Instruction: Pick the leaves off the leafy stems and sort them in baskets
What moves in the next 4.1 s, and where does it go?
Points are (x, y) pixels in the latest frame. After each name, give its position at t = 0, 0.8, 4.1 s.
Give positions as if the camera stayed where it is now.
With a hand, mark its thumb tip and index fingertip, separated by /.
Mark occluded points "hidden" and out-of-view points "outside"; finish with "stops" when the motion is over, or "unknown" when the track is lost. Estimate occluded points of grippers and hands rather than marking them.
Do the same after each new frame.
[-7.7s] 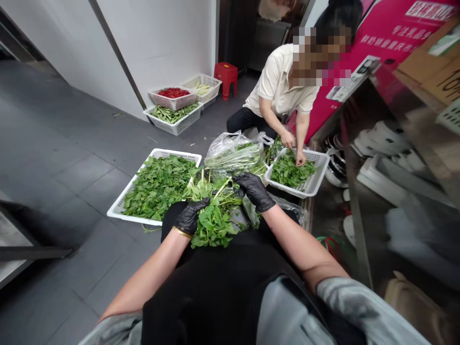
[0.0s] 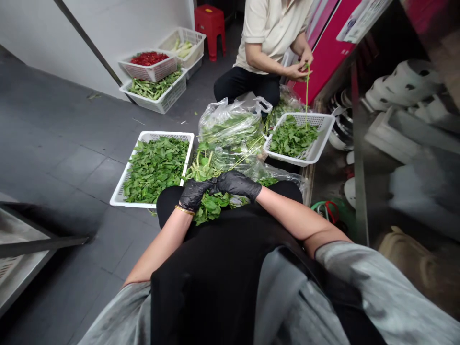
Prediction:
left hand: (215, 183)/(210, 183) (214, 182)/(210, 179) (205, 177)/(206, 171)
right hand: (212, 188)/(216, 191) (223, 191)/(228, 194) (237, 162)/(233, 167)

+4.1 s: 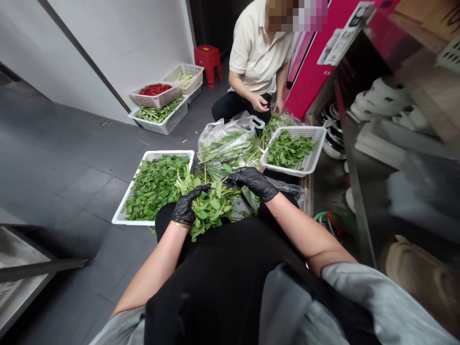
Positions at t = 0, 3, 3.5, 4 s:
bunch of leafy green stems: (205, 199) (198, 182) (198, 179) (198, 176)
left hand: (202, 191)/(203, 186) (205, 176)/(205, 175) unknown
right hand: (230, 177)/(228, 181) (241, 197)/(242, 198) unknown

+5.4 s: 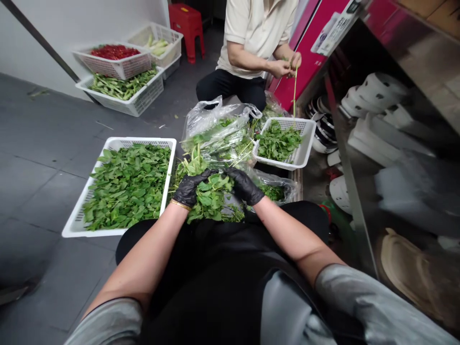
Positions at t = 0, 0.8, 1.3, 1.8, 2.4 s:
bunch of leafy green stems: (205, 190) (206, 191) (164, 187) (150, 186) (131, 184)
small sprig of green leaves: hidden hidden hidden (158, 136) (101, 125)
left hand: (211, 172)/(210, 168) (204, 170)/(203, 168) (153, 163)/(156, 163) unknown
right hand: (225, 170)/(223, 176) (202, 180)/(201, 173) (173, 166)/(182, 170) (139, 134)/(141, 142) (92, 130)/(116, 131)

